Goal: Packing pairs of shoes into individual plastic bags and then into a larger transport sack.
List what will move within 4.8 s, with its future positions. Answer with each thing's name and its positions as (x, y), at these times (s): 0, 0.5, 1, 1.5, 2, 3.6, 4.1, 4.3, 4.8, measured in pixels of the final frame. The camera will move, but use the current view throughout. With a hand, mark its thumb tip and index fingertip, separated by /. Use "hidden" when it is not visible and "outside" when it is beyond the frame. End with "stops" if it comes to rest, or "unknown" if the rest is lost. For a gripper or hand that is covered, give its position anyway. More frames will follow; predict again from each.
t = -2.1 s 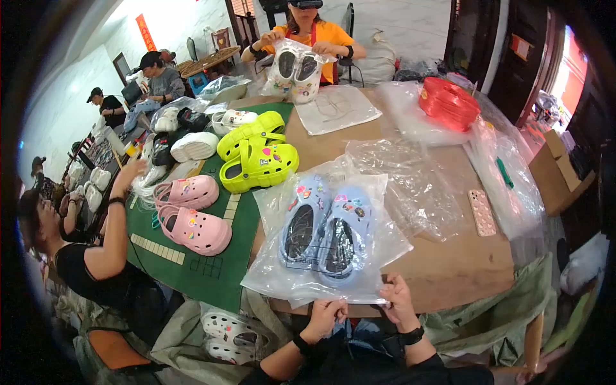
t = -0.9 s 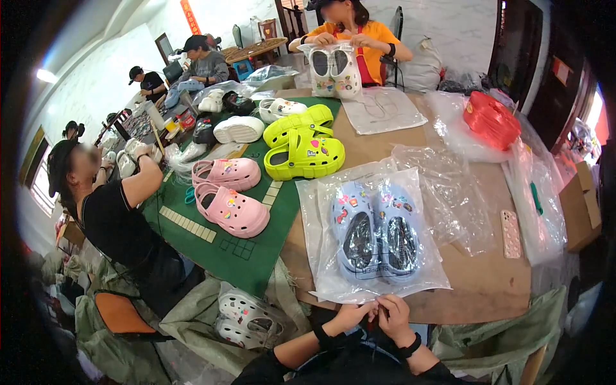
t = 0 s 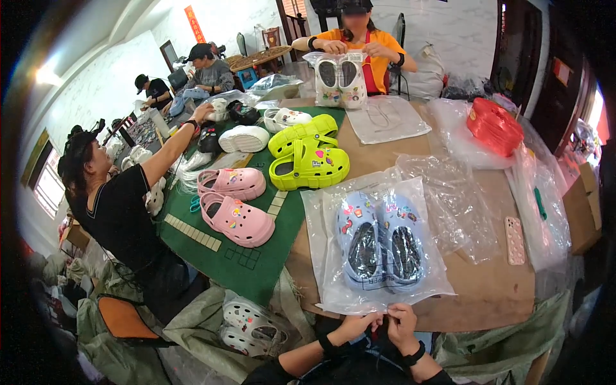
pair of blue clogs in a plastic bag: (381, 243) (385, 244) (387, 244) (390, 245) (382, 268) (243, 329) (257, 340) (255, 340) (290, 337)
left hand: (378, 313)/(380, 318) (377, 311)/(380, 319) (365, 308)/(363, 316) (381, 319)/(384, 325) (395, 359)/(394, 363) (303, 361)/(306, 355) (324, 354)/(325, 343) (320, 355)/(322, 342) (326, 295)/(332, 271)
right hand: (388, 313)/(391, 311) (415, 301)/(421, 300) (426, 296)/(430, 294) (442, 301)/(448, 288) (403, 298)/(390, 295) (262, 338)/(254, 346) (286, 324)/(286, 320) (277, 334)/(273, 325) (310, 335)/(293, 324)

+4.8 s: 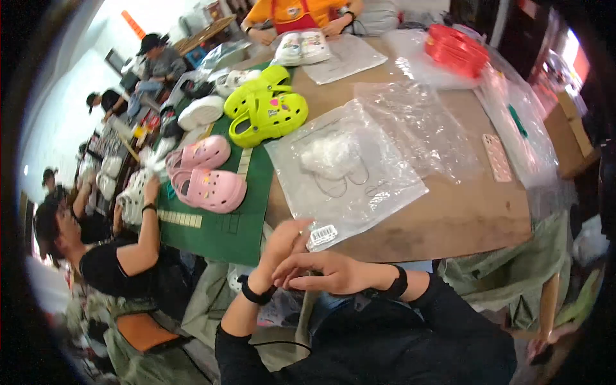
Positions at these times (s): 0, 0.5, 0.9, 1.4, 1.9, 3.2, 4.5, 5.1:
crumpled clear plastic bag: (330, 154) (356, 169) (352, 178) (363, 191) (367, 173) (354, 235) (453, 184) (382, 179)
left hand: (309, 243)/(309, 216) (340, 181)/(339, 170) (325, 188)/(332, 178) (313, 196)/(325, 202) (330, 209)/(322, 189) (269, 174)/(266, 168) (331, 235)/(296, 142) (314, 190)/(320, 195)
right hand: (295, 286)/(277, 278) (342, 244)/(327, 234) (380, 201)/(382, 186) (402, 191)/(400, 195) (417, 185)/(404, 185) (434, 188)/(430, 195) (460, 209)/(430, 200) (490, 149)/(466, 132)

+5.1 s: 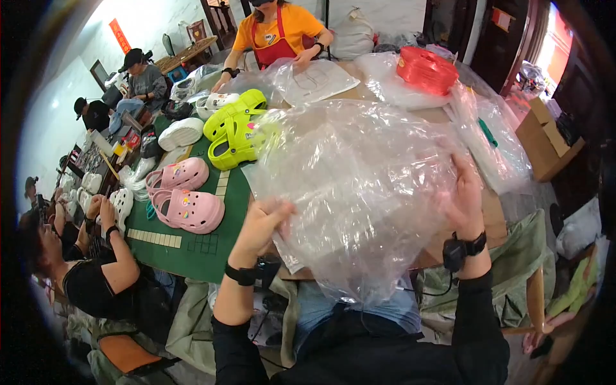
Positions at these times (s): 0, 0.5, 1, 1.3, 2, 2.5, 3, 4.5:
crumpled clear plastic bag: (356, 193) (320, 189) (284, 162) (309, 167) (309, 76) (294, 57) (298, 76) (310, 82)
clear plastic bag: (399, 143) (399, 143) (399, 143) (399, 143) (399, 143) (399, 143) (399, 143) (345, 178)
left hand: (291, 207)/(297, 212) (260, 177)/(269, 177) (232, 186)/(238, 174) (300, 204)/(300, 194) (309, 265)/(296, 240) (312, 274)/(302, 250) (315, 279)/(305, 257) (301, 236)/(286, 212)
right hand: (460, 158)/(435, 144) (385, 193)/(373, 179) (404, 179)/(367, 184) (335, 213)/(327, 208) (328, 70)/(332, 81) (334, 54)/(334, 56) (304, 93)/(312, 86) (316, 255)/(300, 223)

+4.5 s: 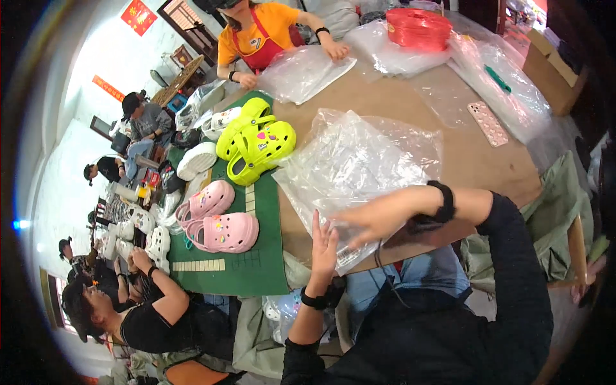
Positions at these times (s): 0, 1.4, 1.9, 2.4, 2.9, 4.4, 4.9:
clear plastic bag: (366, 168) (352, 182) stops
pair of pink clogs: (218, 219) (218, 219) (221, 215) (221, 208) (220, 214) (344, 178) (348, 175)
left hand: (339, 230)/(319, 211) (313, 237)/(288, 226) (217, 223)/(195, 217) (213, 207)/(195, 206) (214, 218)/(207, 217) (320, 171)/(324, 159) (365, 251)/(365, 236)
right hand: (355, 249)/(334, 220) (388, 228)/(385, 210) (383, 225)/(382, 209) (385, 228)/(382, 211) (383, 228)/(381, 211) (382, 228)/(380, 211) (391, 221)/(389, 204)

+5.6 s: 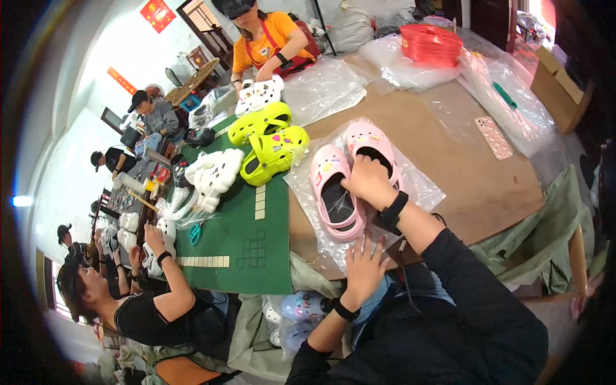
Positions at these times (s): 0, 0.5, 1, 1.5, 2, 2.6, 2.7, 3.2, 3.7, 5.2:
clear plastic bag: (364, 193) (364, 193) (364, 193) (352, 183) (350, 178) (364, 176) (364, 178) (368, 172) (374, 182) (377, 184)
pair of pink clogs: (354, 178) (359, 186) (402, 257) (397, 277) (401, 229) (409, 230) (406, 220) (394, 200) (394, 197) (383, 194)
left hand: (386, 259)/(380, 239) (376, 251)/(372, 234) (359, 240)/(346, 218) (324, 221)/(328, 201) (343, 230)/(345, 210) (356, 231)/(355, 208) (367, 236)/(367, 211) (408, 258)/(423, 236) (399, 265)/(387, 233) (353, 240)/(341, 227)
right hand: (346, 181)/(360, 164) (378, 168)/(370, 157) (433, 242)/(413, 234) (424, 259)/(408, 255) (427, 231)/(425, 220) (423, 233)/(424, 223) (422, 228)/(423, 219) (411, 225)/(412, 214) (404, 218)/(407, 190) (421, 260)/(424, 202)

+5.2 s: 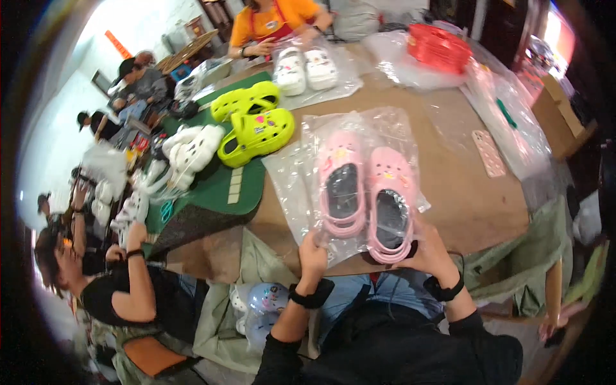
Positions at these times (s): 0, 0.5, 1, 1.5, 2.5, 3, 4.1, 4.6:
clear plastic bag: (362, 183) (363, 182) (369, 193) (361, 205) (389, 186) (218, 324) (283, 338) (283, 338)
pair of pink clogs: (367, 195) (366, 191) (367, 184) (358, 195) (378, 183) (221, 329) (277, 334) (277, 334)
left hand: (329, 238)/(318, 223) (332, 233)/(327, 226) (349, 252)/(347, 248) (349, 265)/(344, 265) (222, 329)/(197, 333) (244, 341)/(251, 343) (255, 222)/(230, 203) (272, 195)/(269, 180)
right hand: (398, 269)/(410, 211) (401, 251)/(414, 224) (420, 215)/(424, 218) (426, 230)/(438, 212) (465, 202)/(462, 189) (273, 281)/(271, 278) (307, 330)/(293, 313) (327, 316)/(312, 294)

